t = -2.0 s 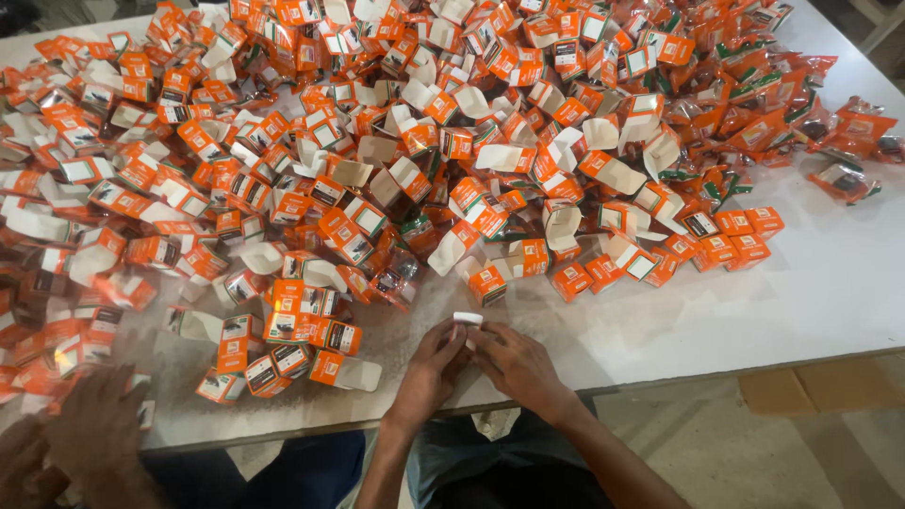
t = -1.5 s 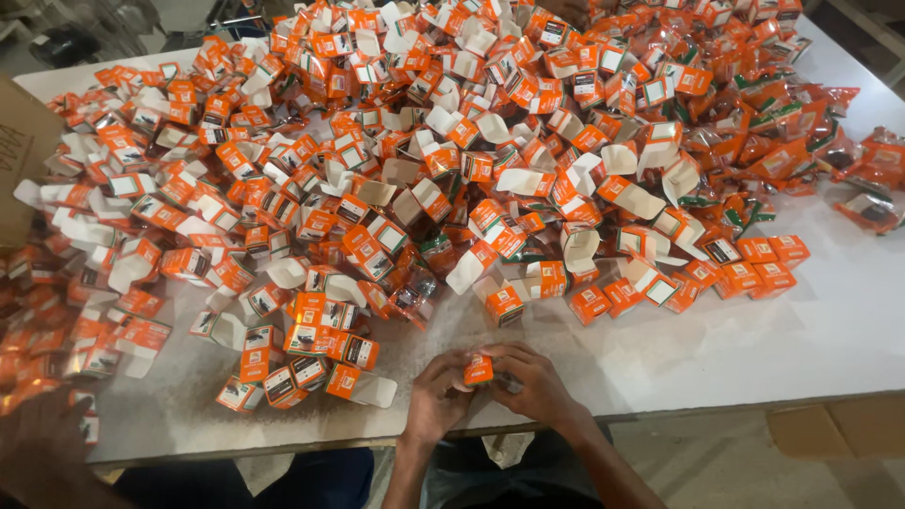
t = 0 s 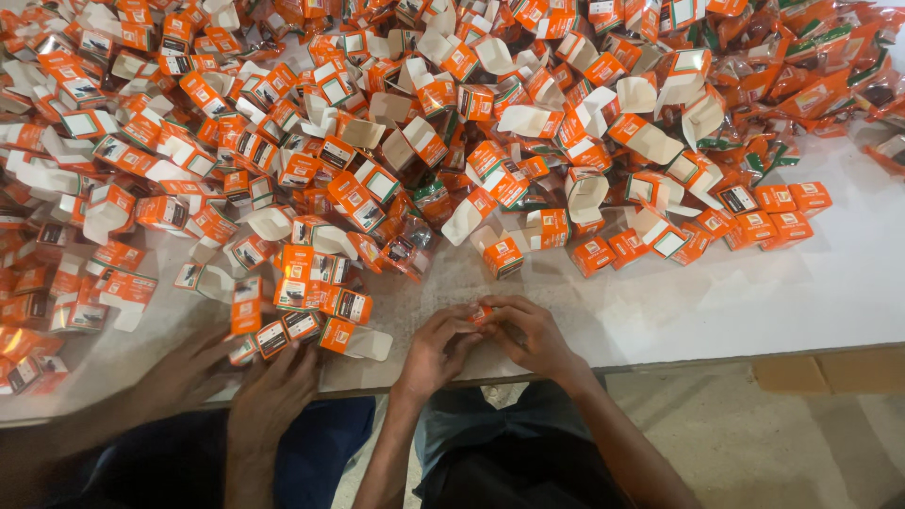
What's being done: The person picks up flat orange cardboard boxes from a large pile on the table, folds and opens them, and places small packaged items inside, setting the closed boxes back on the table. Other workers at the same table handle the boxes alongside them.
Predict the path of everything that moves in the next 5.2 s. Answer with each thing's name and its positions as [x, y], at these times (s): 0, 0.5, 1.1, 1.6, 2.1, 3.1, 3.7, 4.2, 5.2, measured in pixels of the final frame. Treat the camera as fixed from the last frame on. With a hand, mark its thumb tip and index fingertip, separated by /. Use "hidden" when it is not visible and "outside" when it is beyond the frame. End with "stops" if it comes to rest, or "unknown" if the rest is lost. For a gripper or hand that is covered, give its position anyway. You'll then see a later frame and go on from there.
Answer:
small orange cardboard box: [481, 315] [489, 316] [582, 274] stops
small orange cardboard box: [499, 254] [499, 254] [439, 304] [413, 323] [466, 320] [475, 322] [468, 316] stops
orange and green plastic packet: hidden hidden hidden hidden [512, 320] [485, 340] [469, 322] hidden hidden
left hand: [480, 340]/[475, 329] [472, 351]/[472, 329] [451, 325]/[414, 284] [431, 337]/[403, 306] [477, 347]/[457, 310] [475, 352]/[463, 309] [473, 346]/[455, 308] [477, 347]/[455, 308] [465, 335]/[469, 320]
right hand: [488, 332]/[484, 322] [501, 333]/[500, 320] [458, 341]/[456, 274] [434, 292]/[422, 273] [532, 329]/[521, 314] [504, 365]/[483, 319] [478, 332]/[477, 305] [473, 331]/[472, 317] [481, 338]/[477, 321]

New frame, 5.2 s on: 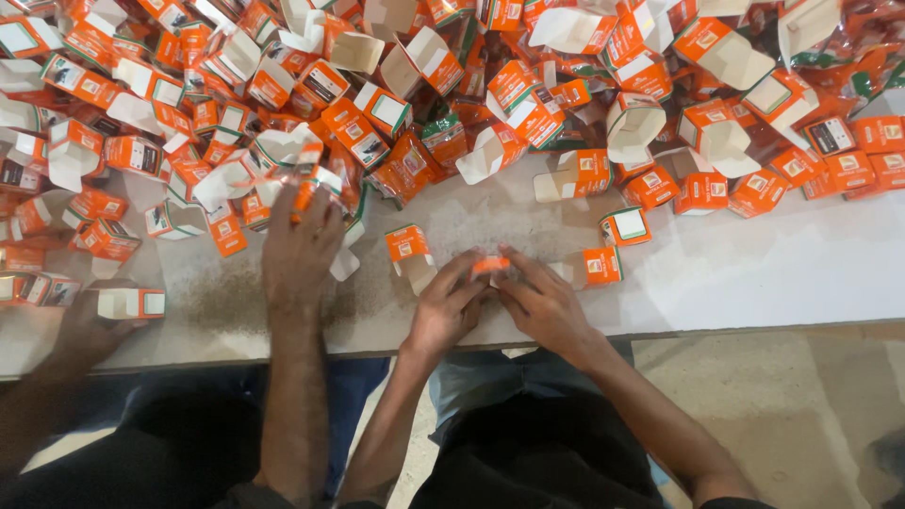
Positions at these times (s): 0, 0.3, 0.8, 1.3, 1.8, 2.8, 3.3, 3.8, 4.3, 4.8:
small orange cardboard box: [491, 266] [485, 275] [485, 273] [485, 272] [684, 287] [742, 230] stops
small orange cardboard box: [600, 266] [600, 266] [600, 266] [600, 266] [610, 262] [487, 276] [516, 279] [526, 279] [522, 269] [525, 267]
orange and green plastic packet: hidden hidden hidden hidden hidden [520, 172] [533, 282] [533, 283] [524, 273] hidden
left hand: [482, 289]/[488, 274] [485, 298]/[480, 283] [484, 294]/[482, 283] [479, 305]/[479, 295] [617, 289]/[578, 253] [511, 293]/[488, 239] [533, 305]/[522, 233] [531, 304]/[533, 240] [525, 295]/[502, 244] [516, 294]/[520, 267]
right hand: [500, 293]/[497, 275] [509, 296]/[513, 289] [500, 292]/[494, 277] [502, 303]/[492, 284] [674, 306]/[694, 288] [520, 179]/[535, 155] [537, 322]/[533, 270] [547, 287]/[539, 274] [521, 302]/[526, 263] [532, 304]/[527, 269]

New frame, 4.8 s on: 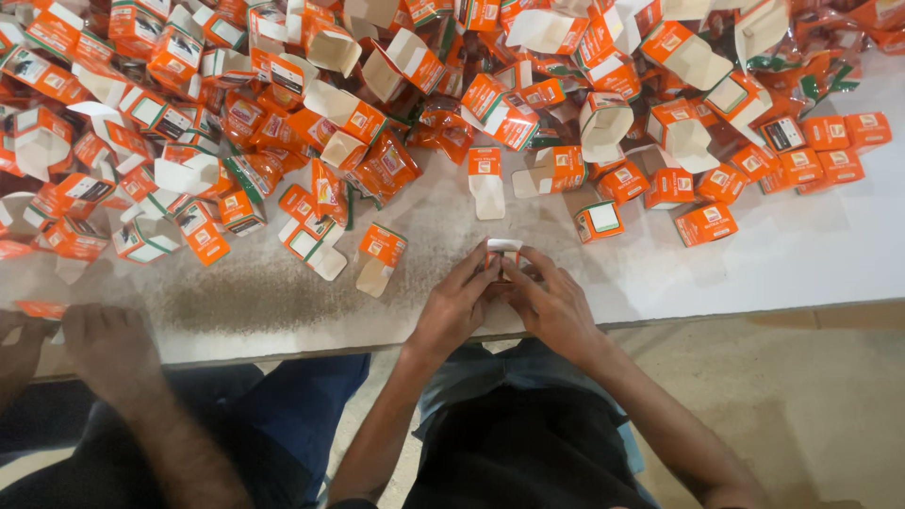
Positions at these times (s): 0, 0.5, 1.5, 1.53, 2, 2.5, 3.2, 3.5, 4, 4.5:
small orange cardboard box: [503, 260] [506, 273] [537, 241] [641, 175] stops
small orange cardboard box: [379, 254] [379, 254] [379, 254] [379, 254] [379, 235] [466, 265] [449, 262] [487, 257] [513, 275] [515, 273]
orange and green plastic packet: [386, 167] [386, 167] [386, 167] [386, 167] [372, 168] [501, 256] [554, 211] [606, 208] [517, 276] [516, 278]
left hand: [495, 289]/[499, 262] [500, 304]/[503, 284] [448, 290]/[428, 266] [433, 285]/[403, 262] [392, 253]/[365, 229] [457, 280]/[444, 235] [484, 280]/[466, 257] [518, 291]/[491, 237] [523, 299]/[498, 221] [520, 297]/[502, 225]
right hand: [512, 298]/[506, 264] [525, 297]/[521, 279] [544, 275]/[541, 252] [549, 270]/[546, 243] [377, 198]/[348, 159] [499, 264]/[498, 223] [560, 232]/[557, 194] [615, 221]/[625, 193] [525, 287]/[523, 259] [512, 292]/[526, 268]

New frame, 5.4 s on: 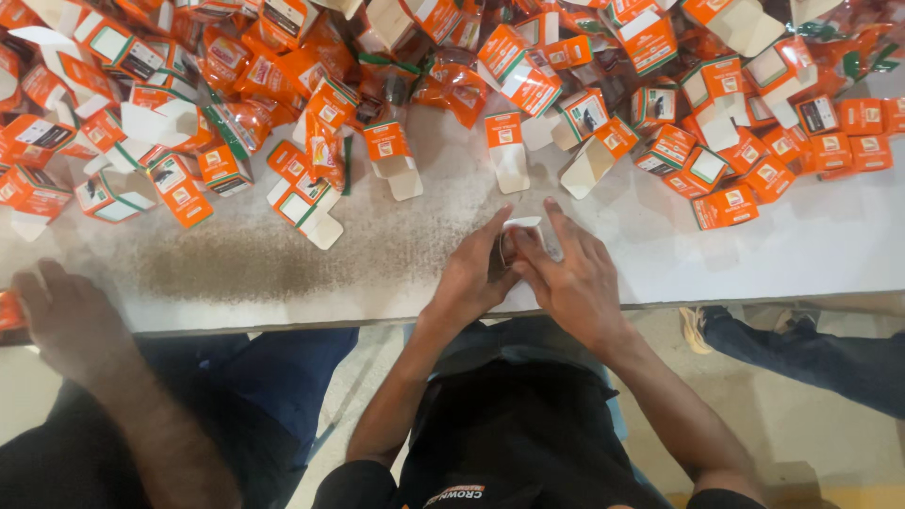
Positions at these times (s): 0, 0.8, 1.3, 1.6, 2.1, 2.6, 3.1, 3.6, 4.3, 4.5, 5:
small orange cardboard box: [518, 245] [518, 244] [517, 257] [517, 259] [517, 256] [564, 227] [615, 196] stops
small orange cardboard box: [389, 151] [389, 151] [389, 151] [389, 151] [389, 151] [404, 202] [419, 250] [470, 244] [519, 253] [520, 253] [515, 245]
orange and green plastic packet: hidden hidden hidden hidden hidden hidden hidden [559, 221] [520, 252] stops
left hand: [523, 273]/[506, 206] [510, 274]/[512, 245] [506, 273]/[504, 262] [507, 281]/[512, 260] [506, 287]/[509, 272] [400, 156]/[412, 139] [417, 245]/[414, 209] [488, 268]/[468, 220] [536, 282]/[525, 238] [537, 283]/[522, 240] [527, 276]/[510, 237]
right hand: [520, 266]/[519, 234] [520, 279]/[520, 249] [528, 274]/[533, 267] [524, 278]/[522, 255] [527, 290]/[521, 267] [563, 221]/[568, 191] [443, 83]/[428, 28] [581, 210]/[596, 181] [544, 288]/[530, 252] [533, 278]/[528, 249] [547, 270]/[520, 246]

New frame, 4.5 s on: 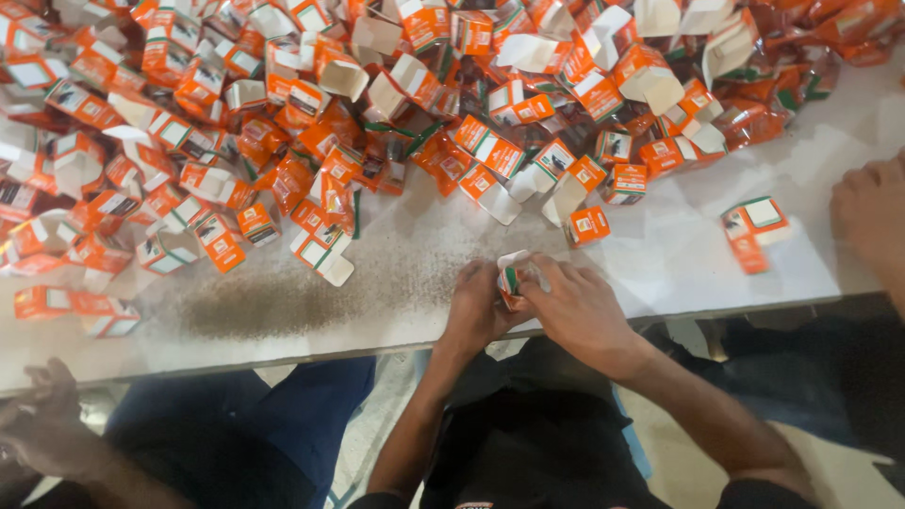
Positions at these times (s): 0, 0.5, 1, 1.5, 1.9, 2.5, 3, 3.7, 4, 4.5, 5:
small orange cardboard box: [513, 283] [509, 276] [501, 282] [495, 277] [498, 272] [497, 267] stops
left hand: [535, 312]/[517, 273] [526, 307]/[506, 272] [512, 313]/[491, 262] [488, 303]/[465, 260] [493, 305]/[490, 256] [505, 289]/[489, 244] [498, 288]/[486, 261] [499, 284]/[501, 270] [495, 282]/[500, 270] [500, 295]/[498, 271] [499, 300]/[496, 288]
right hand: [528, 306]/[520, 279] [542, 299]/[514, 278] [525, 304]/[505, 285] [499, 295]/[483, 275] [492, 290]/[498, 285] [516, 294]/[499, 259] [518, 287]/[517, 251] [514, 284]/[519, 271] [519, 283]/[517, 263] [512, 284]/[509, 267] [513, 291]/[511, 279]

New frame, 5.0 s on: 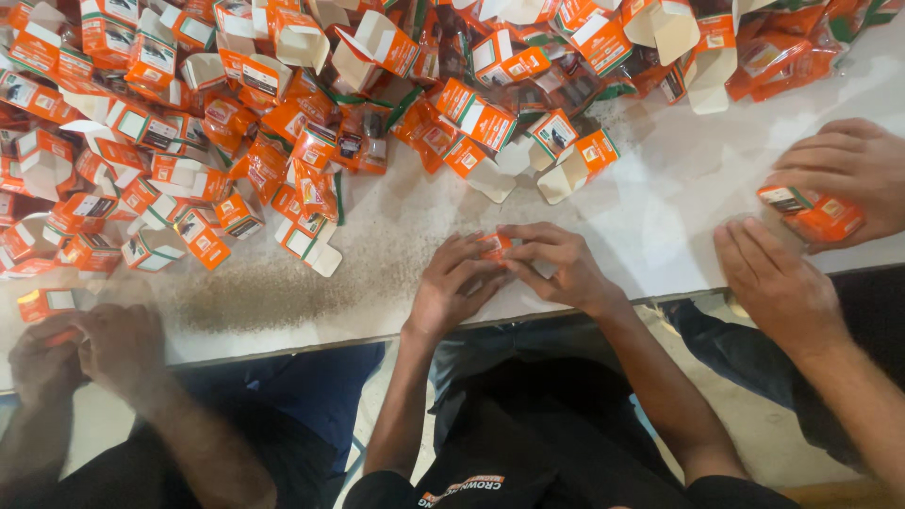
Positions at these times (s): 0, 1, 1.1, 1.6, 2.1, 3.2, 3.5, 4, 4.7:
small orange cardboard box: [493, 245] [847, 99] [847, 99] hidden hidden hidden hidden hidden hidden
small orange cardboard box: [583, 160] [587, 170] [565, 204] [514, 261] [545, 244] [540, 246] [537, 247] [537, 242] [531, 240]
orange and green plastic packet: hidden hidden hidden hidden [590, 249] [541, 250] [535, 249] [539, 248] hidden
left hand: [497, 276]/[492, 265] [509, 279]/[497, 238] [532, 292]/[493, 228] [531, 275]/[500, 238] [550, 270]/[525, 227] [548, 275]/[532, 236] [547, 268]/[532, 228] [545, 270]/[514, 224] [520, 261]/[525, 230]
right hand: [510, 268]/[507, 256] [564, 194]/[590, 151] [539, 230]/[566, 194] [622, 104]/[633, 76] [602, 257]/[617, 249] [547, 258]/[545, 243] [535, 254]/[535, 234] [535, 291]/[543, 240] [536, 265]/[538, 232]

